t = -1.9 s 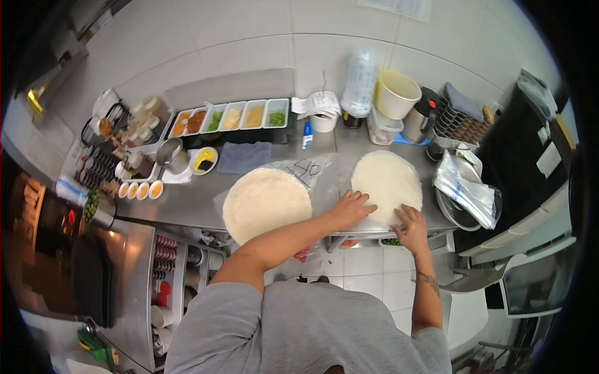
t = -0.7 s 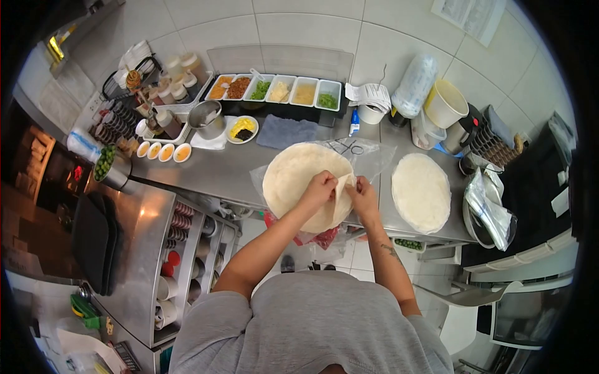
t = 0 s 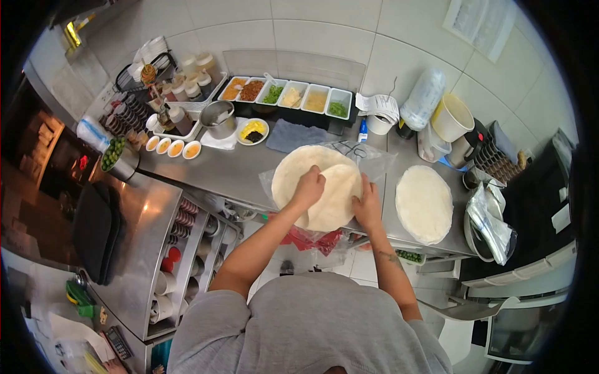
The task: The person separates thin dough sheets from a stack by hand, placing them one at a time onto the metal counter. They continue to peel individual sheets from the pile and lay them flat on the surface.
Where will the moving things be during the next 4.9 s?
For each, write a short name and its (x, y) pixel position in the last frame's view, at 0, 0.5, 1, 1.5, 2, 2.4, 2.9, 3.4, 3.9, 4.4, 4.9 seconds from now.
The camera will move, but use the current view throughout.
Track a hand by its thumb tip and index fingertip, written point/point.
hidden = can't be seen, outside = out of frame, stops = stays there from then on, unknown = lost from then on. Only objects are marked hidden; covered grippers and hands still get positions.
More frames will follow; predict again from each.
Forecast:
thin round dough sheet: (314, 178) (314, 172) (320, 167) (317, 160) (299, 137) (290, 114) (303, 153) (313, 185) stops
left hand: (321, 175)/(318, 175) (312, 185)/(310, 183) (306, 162)/(300, 162) (290, 154)/(293, 148) (282, 101)/(292, 96) (295, 63)/(298, 58) (318, 89)/(332, 83) (347, 200)/(342, 201) (349, 200)/(347, 201) (344, 203)/(342, 203) (340, 196)/(335, 197)
right hand: (354, 198)/(363, 175) (327, 207)/(345, 185) (335, 203)/(346, 180) (317, 204)/(333, 181) (318, 210)/(328, 183) (318, 209)/(328, 183) (324, 202)/(332, 183) (356, 196)/(350, 190) (359, 196)/(355, 196) (355, 198)/(354, 198) (352, 202)/(353, 197)

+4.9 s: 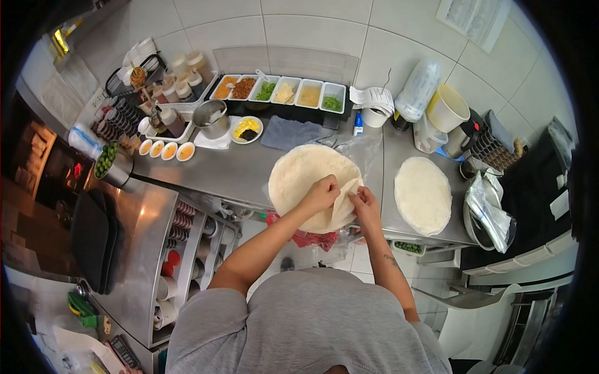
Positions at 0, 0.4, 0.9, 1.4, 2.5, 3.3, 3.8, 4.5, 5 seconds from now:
thin round dough sheet: (312, 180) (321, 179) (311, 183) (316, 183) (310, 187) (308, 190) (302, 192) (211, 197) (291, 165)
left hand: (339, 191)/(334, 192) (322, 168)/(320, 167) (334, 175)/(333, 169) (324, 178)/(322, 169) (327, 171)/(326, 162) (297, 177)/(288, 175) (289, 162)/(285, 164) (162, 183)/(166, 185) (310, 180)/(321, 170)
right hand: (352, 196)/(352, 192) (356, 200)/(356, 200) (348, 174)/(352, 165) (350, 178)/(350, 166) (348, 174)/(349, 162) (350, 173)/(354, 170) (328, 177)/(329, 164) (327, 178)/(329, 164) (343, 173)/(338, 170)

